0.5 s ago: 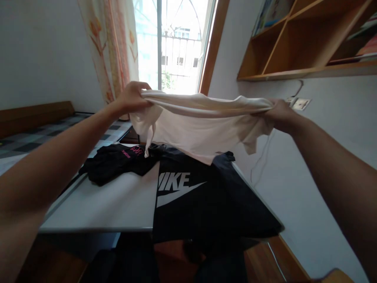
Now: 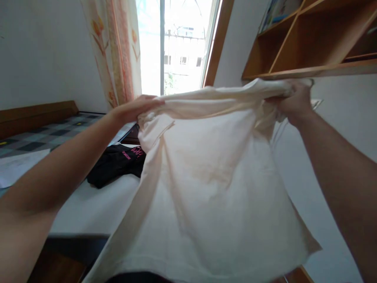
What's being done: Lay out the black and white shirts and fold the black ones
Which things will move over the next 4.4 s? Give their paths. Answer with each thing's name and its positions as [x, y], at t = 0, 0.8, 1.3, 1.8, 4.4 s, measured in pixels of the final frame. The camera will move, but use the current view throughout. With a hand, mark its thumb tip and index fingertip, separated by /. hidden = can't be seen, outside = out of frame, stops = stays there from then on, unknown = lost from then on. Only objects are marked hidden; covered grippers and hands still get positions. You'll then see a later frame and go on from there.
white T-shirt: [206, 185] [197, 204] [199, 196] [203, 182] [199, 197]
left hand: [164, 105]/[164, 110] [169, 157]/[169, 154] [165, 134]/[163, 134] [169, 132]/[166, 121] [177, 169]/[178, 164]

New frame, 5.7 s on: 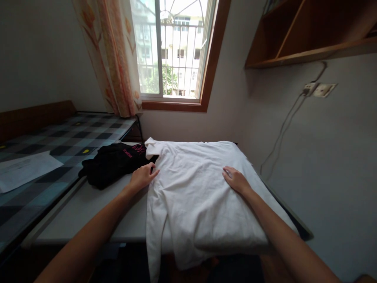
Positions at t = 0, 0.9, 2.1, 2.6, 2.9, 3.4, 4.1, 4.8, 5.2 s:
white T-shirt: [200, 197] [202, 199] [208, 197] [208, 215] stops
black T-shirt with pink lettering: [113, 163] [113, 163] [113, 163] [113, 163] [110, 163] [98, 108] [185, 166] [176, 164] [176, 168]
left hand: [159, 171]/[155, 171] [157, 163]/[156, 165] [160, 177]/[161, 171] [145, 164]/[135, 152] [138, 161]/[125, 154] [107, 88]/[93, 94] [185, 184]/[182, 169] [154, 153]/[155, 152] [165, 165]/[164, 161]
right hand: [225, 173]/[223, 169] [262, 186]/[263, 190] unknown

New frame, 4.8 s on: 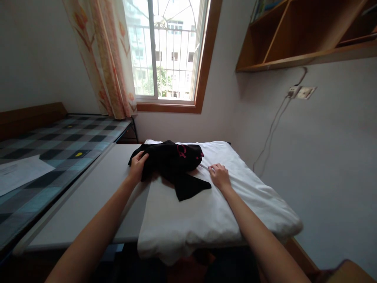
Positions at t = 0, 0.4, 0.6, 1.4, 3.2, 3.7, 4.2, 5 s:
black T-shirt with pink lettering: [172, 164] [172, 168] [170, 168] [174, 157] [194, 177] [196, 170] [210, 149] [169, 171]
left hand: [150, 154]/[151, 153] [162, 166]/[160, 161] [165, 173]/[164, 164] [164, 167]/[163, 153] [152, 169]/[157, 164] [162, 165]/[164, 163] [163, 137]/[161, 127] [143, 143]/[144, 143]
right hand: [210, 167]/[209, 169] [208, 166]/[207, 166] [193, 168]/[194, 160] [192, 141]/[191, 145] [242, 154]/[246, 158] [247, 137]/[247, 143] [244, 67]/[244, 59] [202, 173]/[194, 162]

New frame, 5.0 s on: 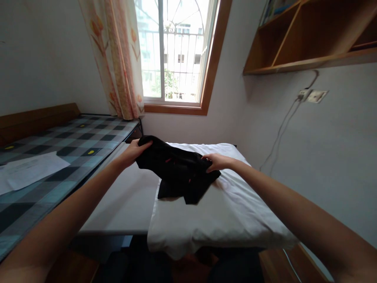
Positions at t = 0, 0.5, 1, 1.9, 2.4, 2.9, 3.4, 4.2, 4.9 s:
black T-shirt with pink lettering: [180, 169] [183, 135] [181, 180] [193, 115] [205, 158] [204, 199] [203, 202] [206, 191] [205, 189]
left hand: [155, 143]/[154, 143] [133, 117]/[132, 110] [147, 183]/[152, 183] [154, 100]/[155, 87] unknown
right hand: [209, 173]/[201, 163] [232, 112]/[228, 108] [214, 192]/[213, 190] [257, 97]/[255, 91] [293, 84]/[289, 79] [235, 161]/[236, 156] [226, 152]/[230, 151] [213, 152]/[217, 150] [215, 153]/[217, 151]

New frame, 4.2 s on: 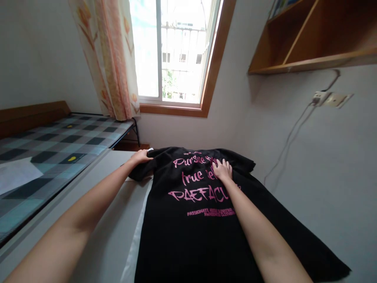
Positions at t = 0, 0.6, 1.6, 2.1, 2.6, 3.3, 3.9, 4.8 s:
white T-shirt: [135, 248] [135, 248] [135, 248] [135, 248] [135, 248] [139, 174] [139, 176] [121, 175]
black T-shirt with pink lettering: [203, 208] [203, 208] [210, 216] [211, 211] [210, 227] [211, 228] [207, 223] [187, 221]

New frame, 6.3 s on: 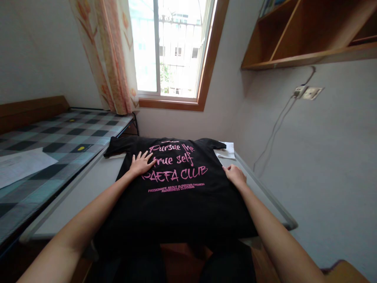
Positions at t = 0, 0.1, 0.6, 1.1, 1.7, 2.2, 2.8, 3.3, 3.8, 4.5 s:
white T-shirt: [227, 151] [228, 151] [228, 151] [228, 151] [228, 151] [231, 155] [239, 166] [245, 191] [228, 199] [195, 233]
black T-shirt with pink lettering: [176, 189] [176, 189] [175, 189] [176, 189] [174, 185] [170, 181] [167, 188] [157, 190] stops
left hand: [156, 160]/[152, 153] [156, 161]/[152, 153] [155, 161]/[152, 154] [157, 172]/[154, 165] unknown
right hand: [223, 167]/[226, 171] [224, 169]/[226, 172] [227, 174]/[228, 177] [208, 171]/[206, 166] [196, 163]/[197, 155] [194, 164]/[197, 157] [190, 172]/[195, 164] [172, 196]/[185, 178] [205, 162]/[206, 156] [215, 189]/[219, 182]

